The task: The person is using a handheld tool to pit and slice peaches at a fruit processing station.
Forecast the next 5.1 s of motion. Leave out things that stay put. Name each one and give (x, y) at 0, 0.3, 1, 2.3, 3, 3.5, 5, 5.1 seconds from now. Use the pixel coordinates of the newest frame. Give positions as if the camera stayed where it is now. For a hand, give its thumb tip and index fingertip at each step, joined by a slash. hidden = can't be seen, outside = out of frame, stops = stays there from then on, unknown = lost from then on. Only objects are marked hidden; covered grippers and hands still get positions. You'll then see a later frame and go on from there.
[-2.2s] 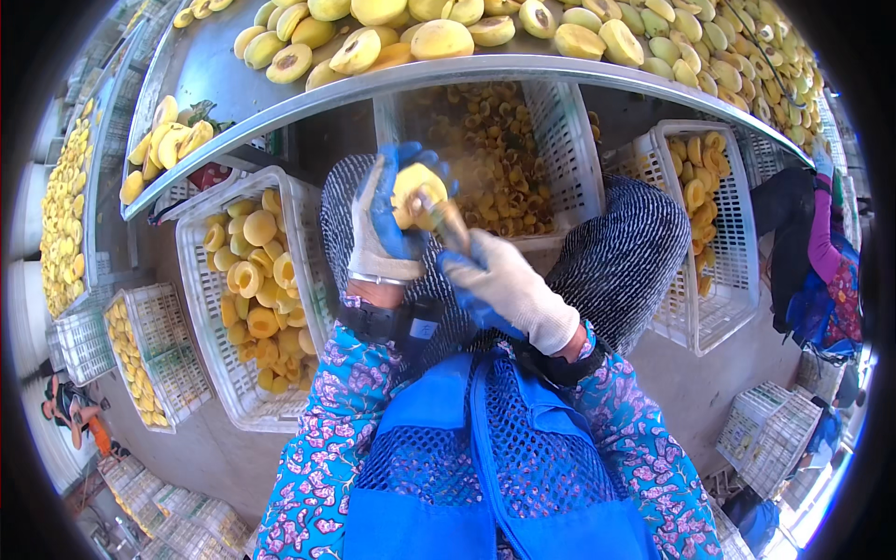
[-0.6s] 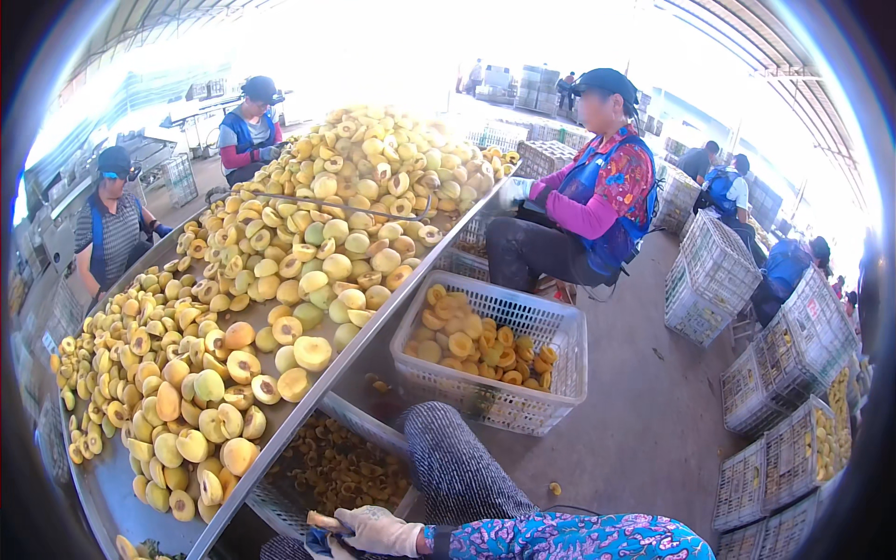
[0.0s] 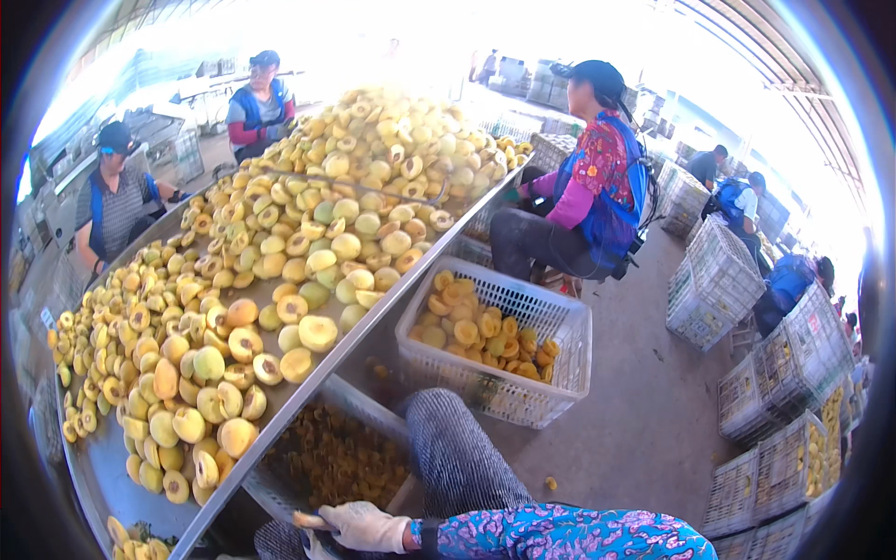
wooden-handled pitting tool: (311, 521) (343, 472) (334, 524) (352, 531) (346, 536) (333, 526) (336, 471) (316, 500)
yellow peach half: hidden (305, 506) (306, 518) (335, 520) (330, 519) (290, 517) hidden hidden
yellow peach half: (176, 486) (176, 486) (176, 486) (176, 486) (176, 486) (176, 486) (208, 521) (255, 531)
left hand: (317, 509)/(316, 498) (261, 498)/(286, 478) (268, 514)/(290, 496) (313, 492)/(332, 497) (301, 495)/(321, 499) (250, 494)/(272, 489) (188, 518)/(194, 497) (215, 530)/(230, 504)
right hand: (328, 525)/(331, 518) (348, 495)/(361, 484) (355, 544)/(360, 528) (363, 541)/(372, 555) (355, 549)/(367, 554) (357, 524)/(364, 547) (346, 497)/(358, 491) (332, 524)/(343, 514)

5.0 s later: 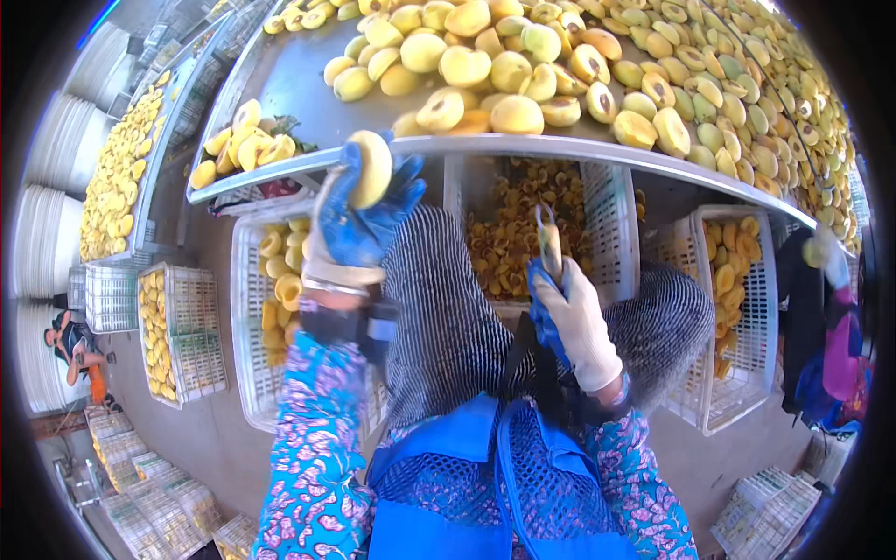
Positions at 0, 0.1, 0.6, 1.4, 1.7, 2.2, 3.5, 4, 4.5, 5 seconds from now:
wooden-handled pitting tool: (549, 245) (508, 250) (475, 288) (516, 280) (496, 269) (555, 266) (526, 251) (482, 272) (479, 300) (481, 313)
yellow peach half: (368, 169) (411, 218) (464, 250) (454, 239) (458, 233) (335, 241) hidden hidden hidden hidden
yellow peach half: (440, 111) (440, 111) (440, 111) (440, 111) (440, 111) (440, 111) (434, 208) (456, 244) (475, 268) (484, 282)
left hand: (345, 151)/(377, 136) (361, 184)/(413, 173) (429, 213)/(468, 212) (413, 195)/(463, 198) (421, 191)/(466, 194) (325, 224)/(324, 204) (385, 173)/(437, 160) (435, 214)/(464, 203) (452, 219)/(480, 237) (488, 235)/(495, 258)
right hand: (531, 276)/(540, 280) (497, 286)/(512, 286) (470, 324)/(491, 315) (534, 304)/(511, 323) (495, 296)/(496, 299) (550, 290)/(565, 289) (516, 285)/(528, 287) (477, 306)/(500, 294) (473, 329)/(490, 323) (471, 339)/(473, 347)

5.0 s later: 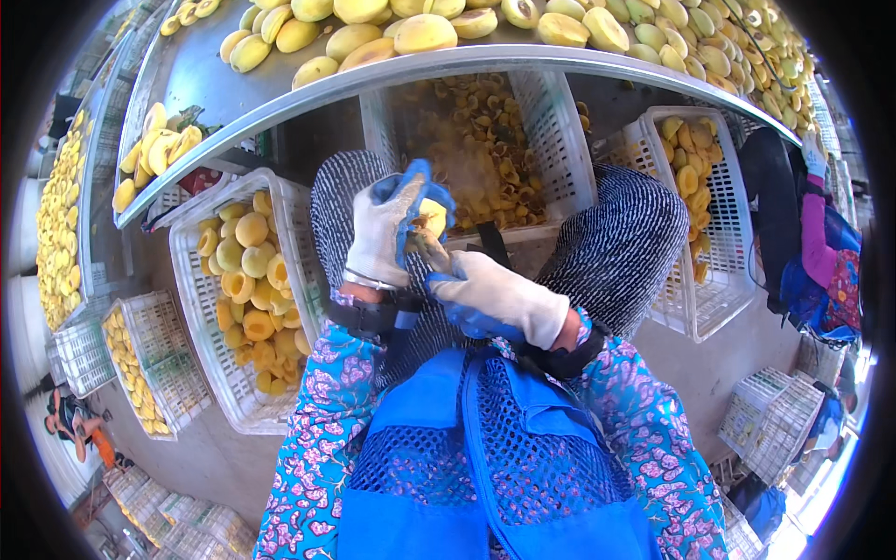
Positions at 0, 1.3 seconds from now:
wooden-handled pitting tool: (434, 253) (495, 210)
left hand: (424, 167)/(438, 190) (342, 70)/(321, 55)
right hand: (428, 284)/(433, 292) (490, 230)/(503, 230)

